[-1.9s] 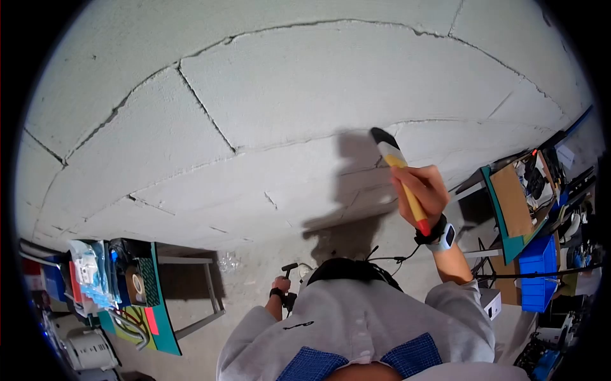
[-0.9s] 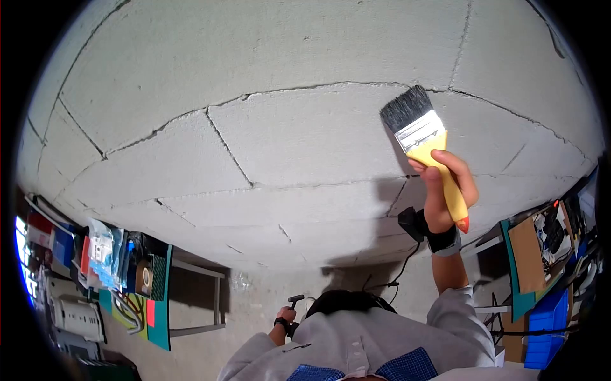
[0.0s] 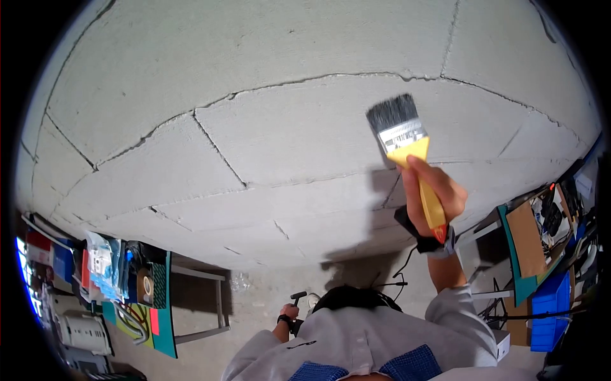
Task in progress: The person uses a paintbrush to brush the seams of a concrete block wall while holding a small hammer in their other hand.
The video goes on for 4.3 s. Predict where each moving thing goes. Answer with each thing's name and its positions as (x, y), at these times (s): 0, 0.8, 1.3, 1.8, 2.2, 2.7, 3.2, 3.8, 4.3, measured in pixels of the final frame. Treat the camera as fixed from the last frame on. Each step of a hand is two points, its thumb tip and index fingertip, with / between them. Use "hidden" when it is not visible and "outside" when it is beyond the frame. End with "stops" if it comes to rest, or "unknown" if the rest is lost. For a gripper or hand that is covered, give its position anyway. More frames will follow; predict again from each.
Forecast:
yellow-handled paintbrush: (410, 157) (423, 157) (418, 150) (419, 159) (427, 157) (421, 162) (421, 167) (415, 161) (415, 164)
right hand: (407, 167)/(416, 153) (419, 163)/(426, 151) (414, 159)/(424, 144) (416, 168)/(423, 154) (424, 164)/(430, 151) (419, 168)/(423, 155) (425, 171)/(427, 160) (414, 169)/(420, 155) (413, 174)/(418, 160)

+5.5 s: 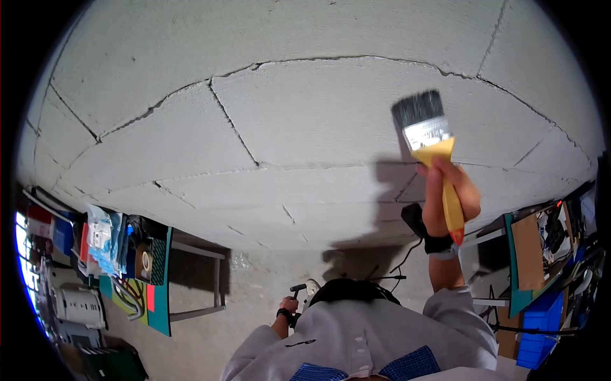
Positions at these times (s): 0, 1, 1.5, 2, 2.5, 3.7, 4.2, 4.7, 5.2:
yellow-handled paintbrush: (435, 156) (455, 210) (508, 267) (525, 255) (533, 260) (574, 188) (581, 177) (476, 201) (488, 150)
left hand: (296, 299)/(295, 298) (297, 296)/(297, 294) (303, 297)/(300, 296) (305, 295)/(303, 293) (306, 292)/(304, 291) (301, 286)/(302, 289) (300, 294)/(299, 292) stops
right hand: (435, 164)/(441, 152) (452, 198)/(451, 182) (545, 338)/(569, 326) unknown

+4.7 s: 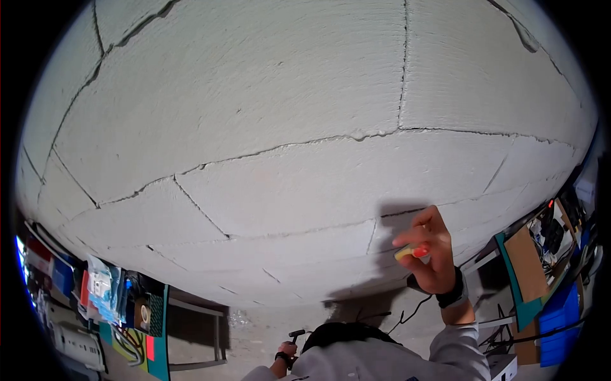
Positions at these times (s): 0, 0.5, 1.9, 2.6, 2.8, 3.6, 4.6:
yellow-handled paintbrush: (411, 252) (404, 206) (388, 217) (403, 225) (398, 199) (407, 210) (398, 223)
right hand: (402, 260)/(407, 243) (421, 252)/(432, 223) (389, 225)/(395, 210) (405, 222)/(411, 208) (399, 208)/(408, 193) (412, 212)/(414, 203) (401, 226)/(404, 214)

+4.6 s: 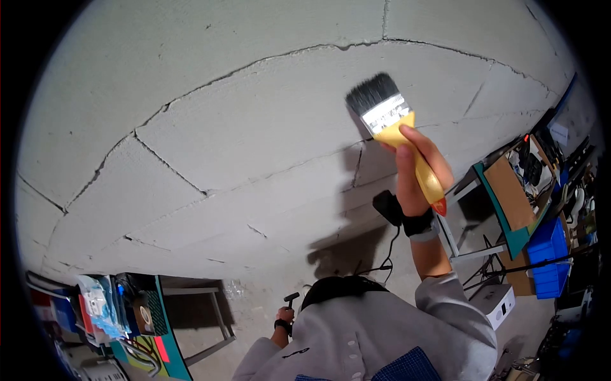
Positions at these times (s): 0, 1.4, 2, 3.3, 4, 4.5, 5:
yellow-handled paintbrush: (397, 134) (382, 173) (389, 173) (462, 101) (439, 109) (426, 129) (411, 146)
small black hammer: (290, 301) (292, 296) (294, 295) (298, 292) (308, 294) (306, 294) (299, 292)
left hand: (291, 308)/(290, 306) (294, 303)/(293, 301) (294, 303)/(294, 301) (299, 299)/(299, 297) (312, 301)/(308, 300) (308, 301)/(306, 300) (300, 298)/(299, 298)
right hand: (402, 137)/(403, 125) (385, 173)/(386, 163) (393, 174)/(393, 168) (468, 105)/(464, 93) (437, 115)/(444, 105) (426, 135)/(432, 121) (417, 145)/(411, 139)

